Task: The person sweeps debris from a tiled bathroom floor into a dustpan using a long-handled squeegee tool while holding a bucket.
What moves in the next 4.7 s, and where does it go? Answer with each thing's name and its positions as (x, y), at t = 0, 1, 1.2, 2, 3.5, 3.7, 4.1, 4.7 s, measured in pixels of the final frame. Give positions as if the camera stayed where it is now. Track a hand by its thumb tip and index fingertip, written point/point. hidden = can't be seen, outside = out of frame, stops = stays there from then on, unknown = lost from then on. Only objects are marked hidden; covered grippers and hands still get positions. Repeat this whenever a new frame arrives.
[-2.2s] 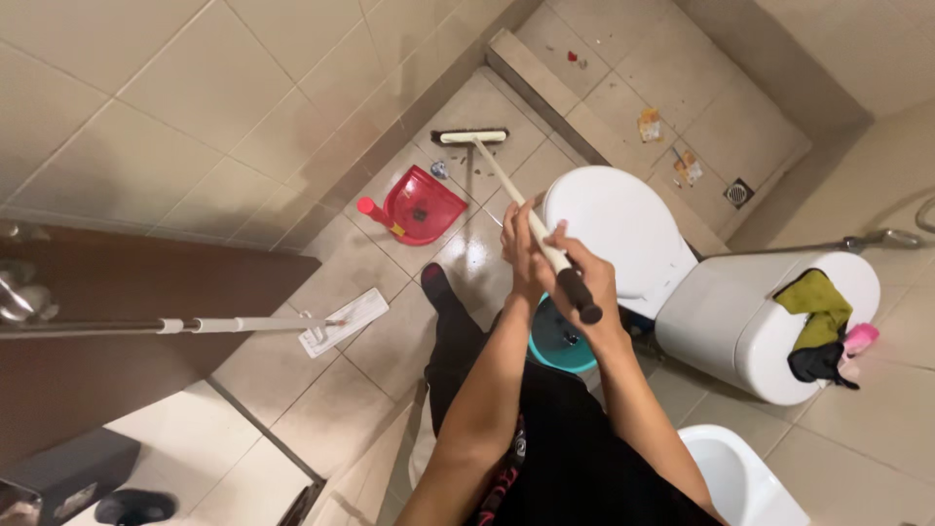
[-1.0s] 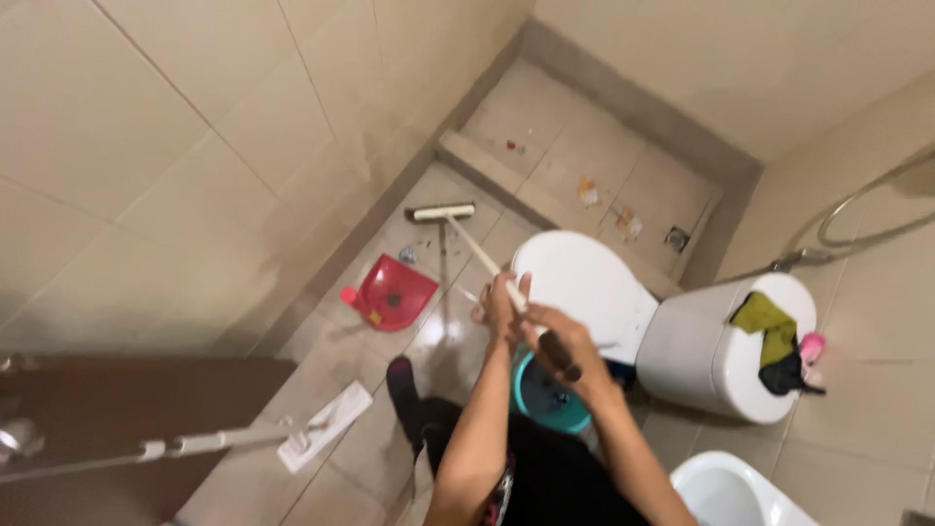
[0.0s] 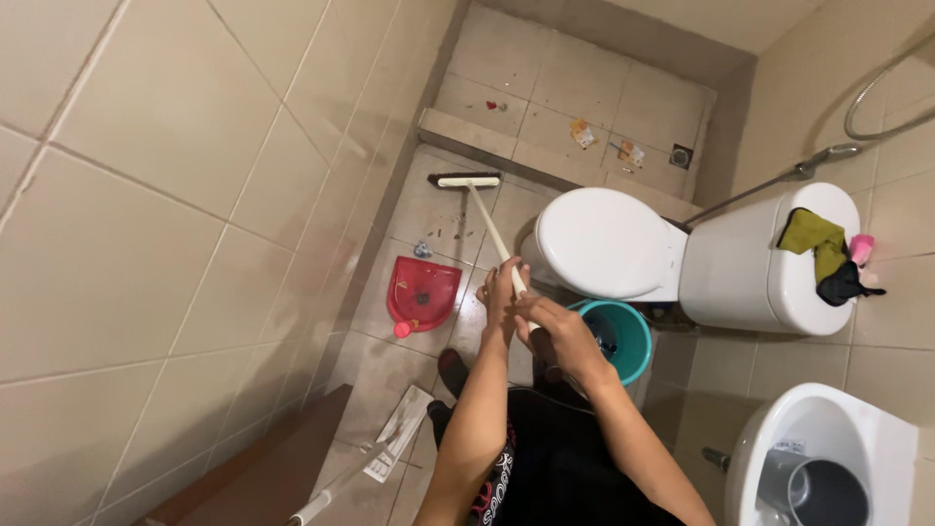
white long-handled broom: (495, 237) (511, 246) (513, 251) (521, 237) (515, 228) (522, 227) (526, 236) (515, 250)
left hand: (530, 271)/(519, 260) (559, 263)/(541, 253) (553, 256)/(537, 250) (561, 244)/(544, 233) (545, 253)/(536, 238) (570, 253)/(547, 243) (587, 280)/(562, 260) (551, 262)/(530, 261)
right hand: (520, 322)/(515, 311) (578, 304)/(575, 304) (581, 313)/(583, 312) (575, 314)/(577, 314) (553, 303)/(544, 293) (570, 303)/(566, 295) (589, 309)/(584, 304) (562, 363)/(586, 357)

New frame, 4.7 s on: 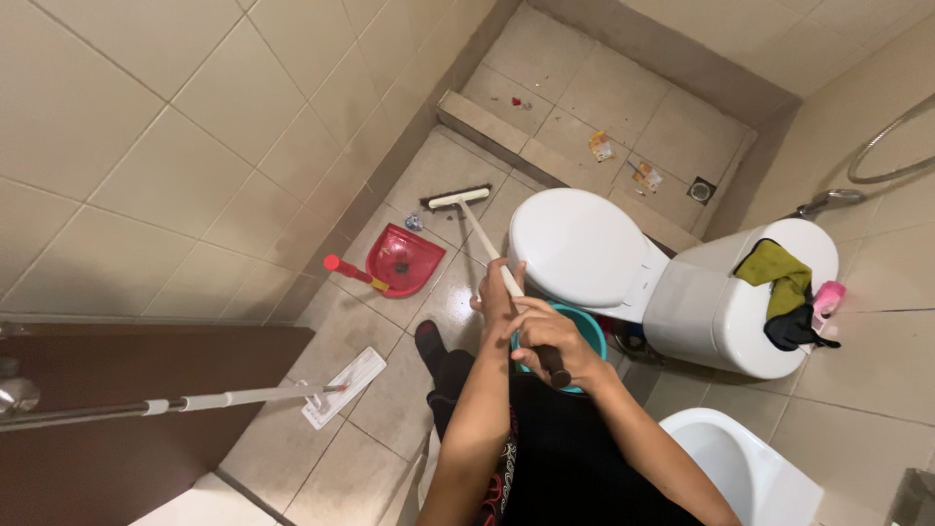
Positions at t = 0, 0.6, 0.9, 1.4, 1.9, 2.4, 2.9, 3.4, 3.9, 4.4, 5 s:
white long-handled broom: (486, 245) (465, 212) (452, 205) (453, 217) (459, 222) (484, 237) (493, 247) (473, 245) (442, 217) (441, 202) (444, 215)
left hand: (524, 266)/(506, 264) (504, 235)/(489, 230) (492, 236)/(478, 229) (483, 258)/(476, 258) (493, 263)/(485, 252) (519, 276)/(510, 266) (531, 279)/(523, 275) (517, 276)/(507, 269) (489, 252)/(480, 248) (477, 239)/(473, 240) (484, 248)/(478, 248)
right hand: (507, 356)/(532, 354) (480, 304)/(499, 315) (469, 300)/(492, 305) (449, 320)/(470, 321) (456, 317)/(477, 320) (501, 336)/(520, 343) (530, 341)/(543, 356) (502, 345)/(516, 355) (459, 310)/(475, 315) (442, 293)/(460, 294) (455, 293)/(467, 296)

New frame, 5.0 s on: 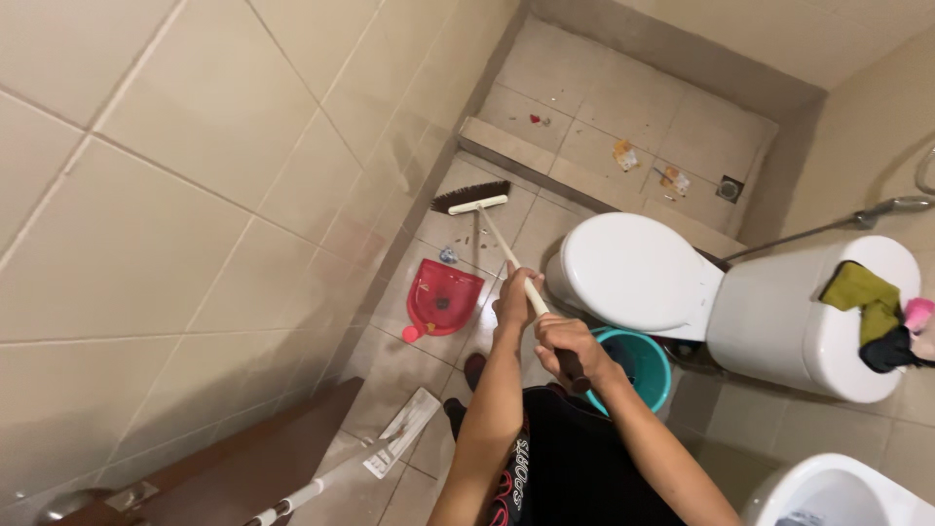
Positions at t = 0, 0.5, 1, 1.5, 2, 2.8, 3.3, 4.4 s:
white long-handled broom: (507, 251) (510, 251) (522, 264) (532, 285) (529, 268) (508, 248) (517, 246) (522, 248)
left hand: (542, 276)/(535, 275) (546, 276)/(539, 273) (556, 286)/(550, 287) (564, 295)/(557, 296) (563, 285)/(557, 285) (541, 270)/(535, 268) (542, 274)/(539, 268) (548, 283)/(547, 276)
right hand: (538, 348)/(552, 351) (551, 352)/(564, 360) (571, 377)/(588, 386) (596, 388)/(618, 399) (583, 385)/(609, 394) (555, 356)/(576, 362) (534, 354)/(557, 355) (555, 345)/(571, 361)

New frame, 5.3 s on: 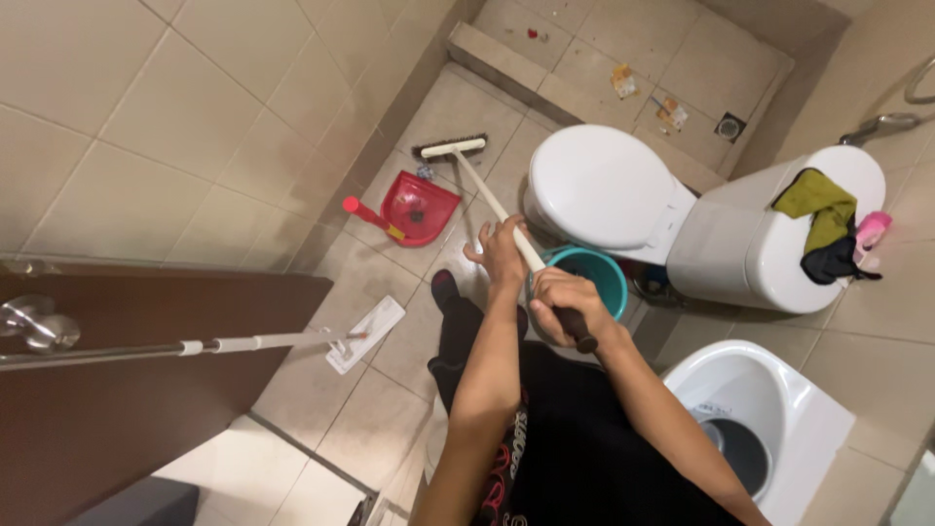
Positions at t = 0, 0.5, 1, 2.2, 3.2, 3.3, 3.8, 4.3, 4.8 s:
white long-handled broom: (492, 202) (499, 191) (517, 185) (512, 182) (512, 202) (514, 206) (506, 187) (491, 174) (472, 150)
left hand: (522, 227)/(522, 219) (527, 227)/(526, 218) (527, 230)/(538, 224) (531, 228)/(535, 223) (555, 230)/(544, 238) (554, 228)/(546, 230) (546, 208)/(541, 213) (536, 195)/(530, 196) (516, 183)/(510, 186)
right hand: (533, 298)/(548, 314) (536, 297)/(550, 309) (520, 287)/(534, 300) (513, 287)/(527, 299) (555, 301)/(578, 308) (565, 300)/(589, 309) (571, 299)/(595, 307) (549, 275)/(567, 283) (513, 264)/(528, 270)

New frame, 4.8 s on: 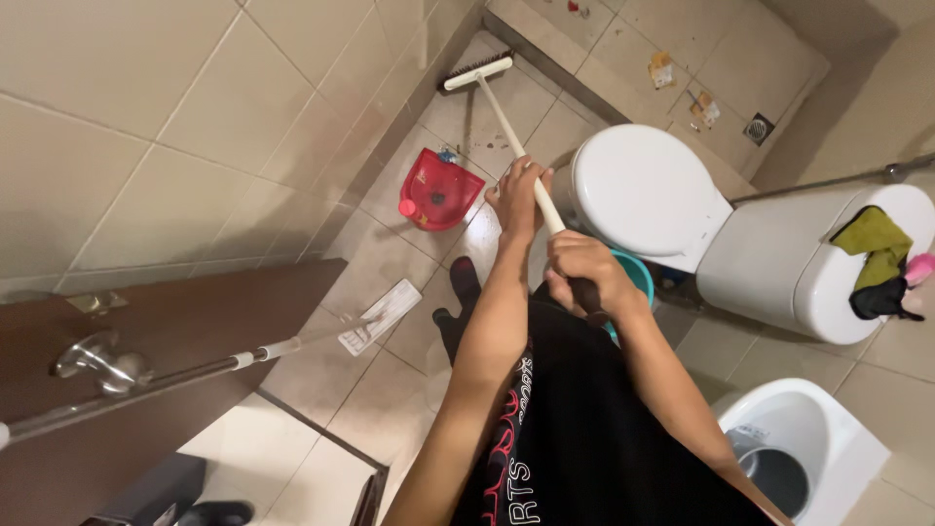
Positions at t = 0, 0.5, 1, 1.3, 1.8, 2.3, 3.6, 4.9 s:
white long-handled broom: (511, 137) (516, 150) (526, 191) (535, 212) (530, 219) (517, 182) (519, 181) (517, 200)
left hand: (550, 174)/(544, 176) (553, 184)/(545, 187) (560, 219)/(552, 221) (568, 237)/(562, 241) (566, 233)/(561, 235) (555, 202)/(549, 205) (546, 209)/(543, 205) (548, 225)/(543, 224)
right hand: (550, 270)/(565, 278) (550, 254)/(567, 265) (571, 313)/(592, 325) (583, 344)/(601, 354) (598, 338)/(620, 351) (573, 305)/(599, 319) (545, 305)/(574, 314) (573, 316)/(600, 328)

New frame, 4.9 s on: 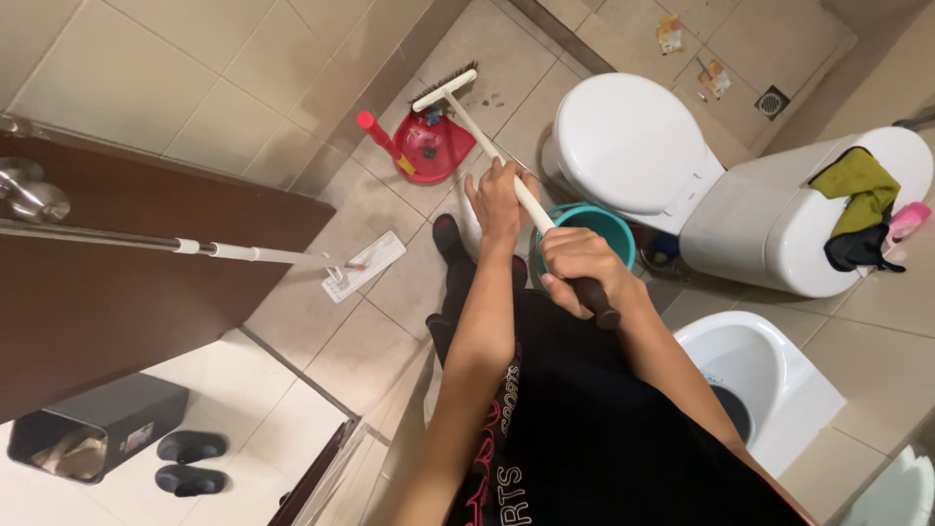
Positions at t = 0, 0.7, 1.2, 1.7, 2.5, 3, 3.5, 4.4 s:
white long-handled broom: (489, 148) (499, 120) (498, 125) (495, 129) (497, 201) (511, 228) (522, 186) (486, 56)
crumpled blue and white wrapper: (429, 124) (429, 124) (429, 124) (429, 124) (424, 193) (430, 149) (432, 134) (432, 134)
left hand: (526, 175)/(522, 174) (532, 154)/(529, 150) (531, 163)/(526, 156) (533, 163)/(524, 162) (531, 212)/(521, 196) (543, 226)/(533, 216) (555, 197)/(546, 187) (526, 97)/(514, 95)
right hand: (544, 271)/(571, 282) (540, 261)/(562, 273) (515, 253)/(533, 256) (524, 238)/(519, 229) (560, 311)/(546, 308) (597, 351)/(588, 353) (604, 321)/(595, 322) (536, 147)/(528, 140)

